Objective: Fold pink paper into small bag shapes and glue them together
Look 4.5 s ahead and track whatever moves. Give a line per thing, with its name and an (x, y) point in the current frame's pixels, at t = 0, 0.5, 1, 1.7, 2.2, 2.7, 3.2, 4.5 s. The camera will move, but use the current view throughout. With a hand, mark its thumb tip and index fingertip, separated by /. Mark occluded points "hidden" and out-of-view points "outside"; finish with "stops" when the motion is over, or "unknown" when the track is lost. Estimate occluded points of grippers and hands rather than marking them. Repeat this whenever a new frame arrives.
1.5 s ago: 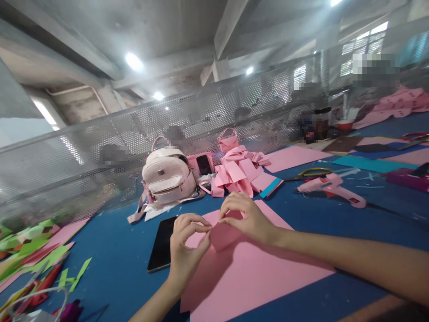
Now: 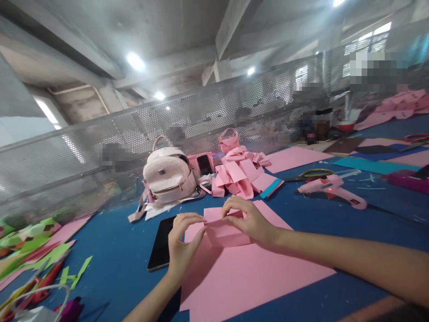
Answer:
folded pink paper piece: (225, 228) (226, 227) (228, 220) (219, 223) (222, 228) (224, 230) (222, 227) (219, 232)
left hand: (204, 225)/(205, 223) (205, 226)/(207, 220) (213, 224)/(207, 211) (213, 223)/(208, 206) (215, 231)/(216, 233) (213, 234)/(214, 240) (210, 228)/(212, 234) (208, 234)/(210, 244)
right hand: (224, 216)/(225, 220) (223, 214)/(225, 218) (229, 198)/(226, 196) (220, 217)/(222, 222) (220, 219)/(224, 224) (220, 222)/(223, 229) (220, 216)/(223, 221) (219, 227)/(224, 233)

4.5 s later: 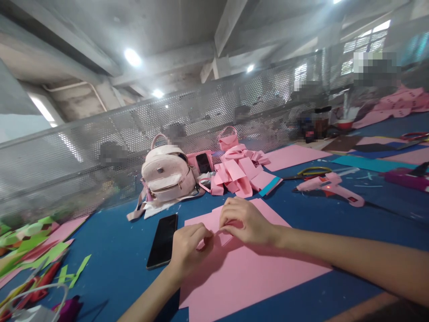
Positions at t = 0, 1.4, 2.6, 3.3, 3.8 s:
folded pink paper piece: (218, 230) (216, 212) (214, 215) (211, 222) (210, 220)
left hand: (208, 232)/(210, 242) (195, 212)/(192, 201) (207, 225)/(208, 207) (208, 229)/(209, 209) (210, 227)/(209, 214)
right hand: (219, 225)/(224, 231) (226, 208)/(225, 204) (231, 193)/(230, 196) (220, 226)/(217, 229) (221, 216)/(222, 218)

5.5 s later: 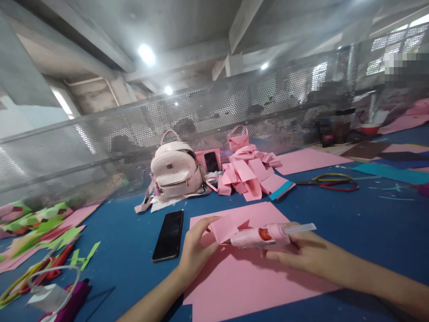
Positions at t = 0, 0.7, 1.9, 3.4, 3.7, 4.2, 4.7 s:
folded pink paper piece: (227, 230) (224, 225) (230, 228) (225, 240) (225, 238) (224, 234) (227, 231)
pink hot glue gun: (265, 236) (269, 231) hidden (329, 202) stops
left hand: (222, 240)/(221, 220) (222, 236)/(220, 219) (221, 238)/(217, 218) (208, 251)/(227, 218) (214, 245)/(225, 216) (224, 245)/(222, 213) (221, 242)/(227, 222)
right hand: (263, 252)/(262, 249) (260, 246)/(251, 236) unknown

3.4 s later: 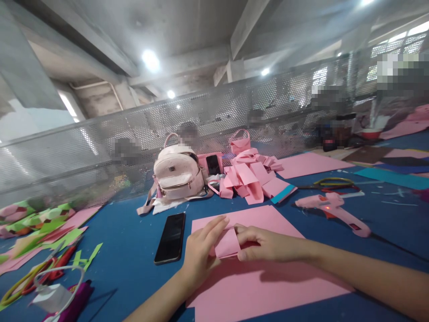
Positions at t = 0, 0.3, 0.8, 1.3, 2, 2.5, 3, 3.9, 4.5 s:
folded pink paper piece: (228, 242) (228, 241) (227, 236) (230, 233) (228, 226) (236, 233) (234, 230) stops
pink hot glue gun: (328, 206) (328, 206) (328, 206) (328, 206) (328, 206) (328, 206) hidden hidden (266, 239)
left hand: (210, 253)/(230, 221) (217, 248)/(228, 219) (227, 248)/(225, 216) (224, 244)/(229, 224) (221, 235)/(216, 210) (222, 237)/(218, 218) (217, 234)/(217, 218) (223, 238)/(221, 221) (225, 240)/(221, 220)
right hand: (235, 260)/(231, 267) (235, 266)/(220, 257) (232, 244)/(235, 251) (233, 239)/(239, 243) (238, 225)/(238, 229) (359, 222)/(356, 213) unknown

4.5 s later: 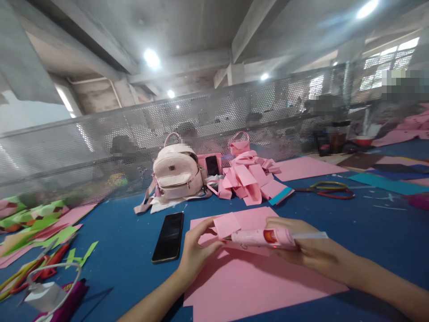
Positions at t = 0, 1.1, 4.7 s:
right hand: (271, 245)/(283, 251) (268, 253)/(260, 248) (271, 239)/(292, 248)

